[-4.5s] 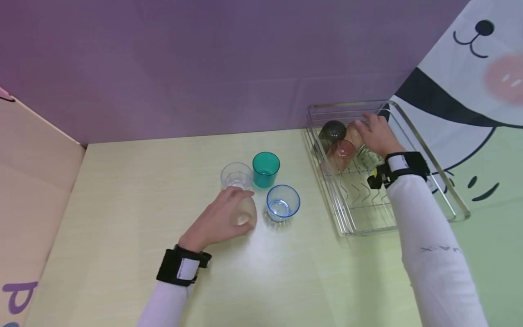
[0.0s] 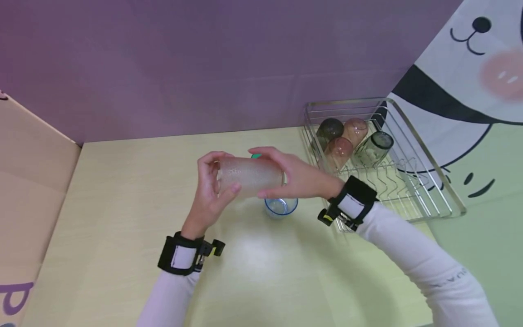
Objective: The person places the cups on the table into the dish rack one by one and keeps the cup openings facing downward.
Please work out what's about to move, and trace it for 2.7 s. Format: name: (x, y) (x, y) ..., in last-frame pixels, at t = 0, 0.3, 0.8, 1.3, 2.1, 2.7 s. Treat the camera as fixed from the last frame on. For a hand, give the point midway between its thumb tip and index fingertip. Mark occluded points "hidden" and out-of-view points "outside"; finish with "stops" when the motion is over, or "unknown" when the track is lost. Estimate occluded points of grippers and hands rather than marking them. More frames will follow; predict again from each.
tall frosted pale pink cup: (250, 177) (250, 178) (248, 176) (248, 174) (272, 147) (315, 115)
left hand: (233, 168) (233, 169) (230, 167) (229, 166) (223, 167) (220, 168)
right hand: (255, 173) (255, 176) (255, 173) (256, 169) (283, 141) (325, 111)

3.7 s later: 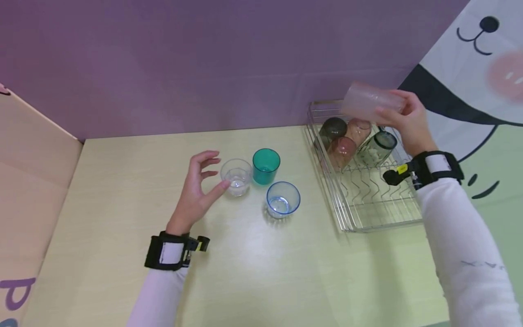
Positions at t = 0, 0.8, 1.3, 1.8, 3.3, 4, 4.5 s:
tall frosted pale pink cup: (373, 104) (404, 113) (410, 124) (412, 128) (408, 144) stops
right hand: (385, 102) (416, 111) (418, 121) (422, 127) (412, 139) stops

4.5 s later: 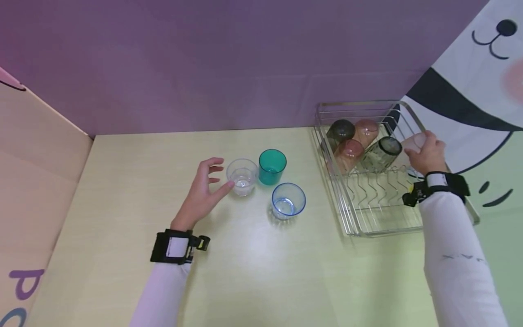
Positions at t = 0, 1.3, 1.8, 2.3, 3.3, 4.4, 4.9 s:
clear faceted glass: (243, 177) (243, 177) (243, 177) (243, 176) (241, 176) (228, 184) (228, 184)
left hand: (229, 170) (235, 173) (240, 173) (244, 172) (244, 170) (230, 182) (229, 181)
right hand: (420, 140) (418, 140) (414, 135) (415, 134) (409, 128) stops

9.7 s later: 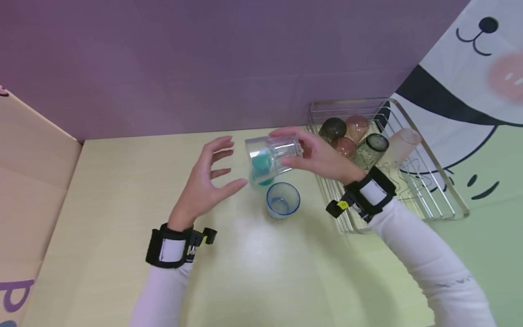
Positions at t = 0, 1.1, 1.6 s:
clear faceted glass: (273, 157) (317, 146) (333, 150)
left hand: (240, 159) (229, 160) (229, 161)
right hand: (277, 149) (321, 136) (336, 142)

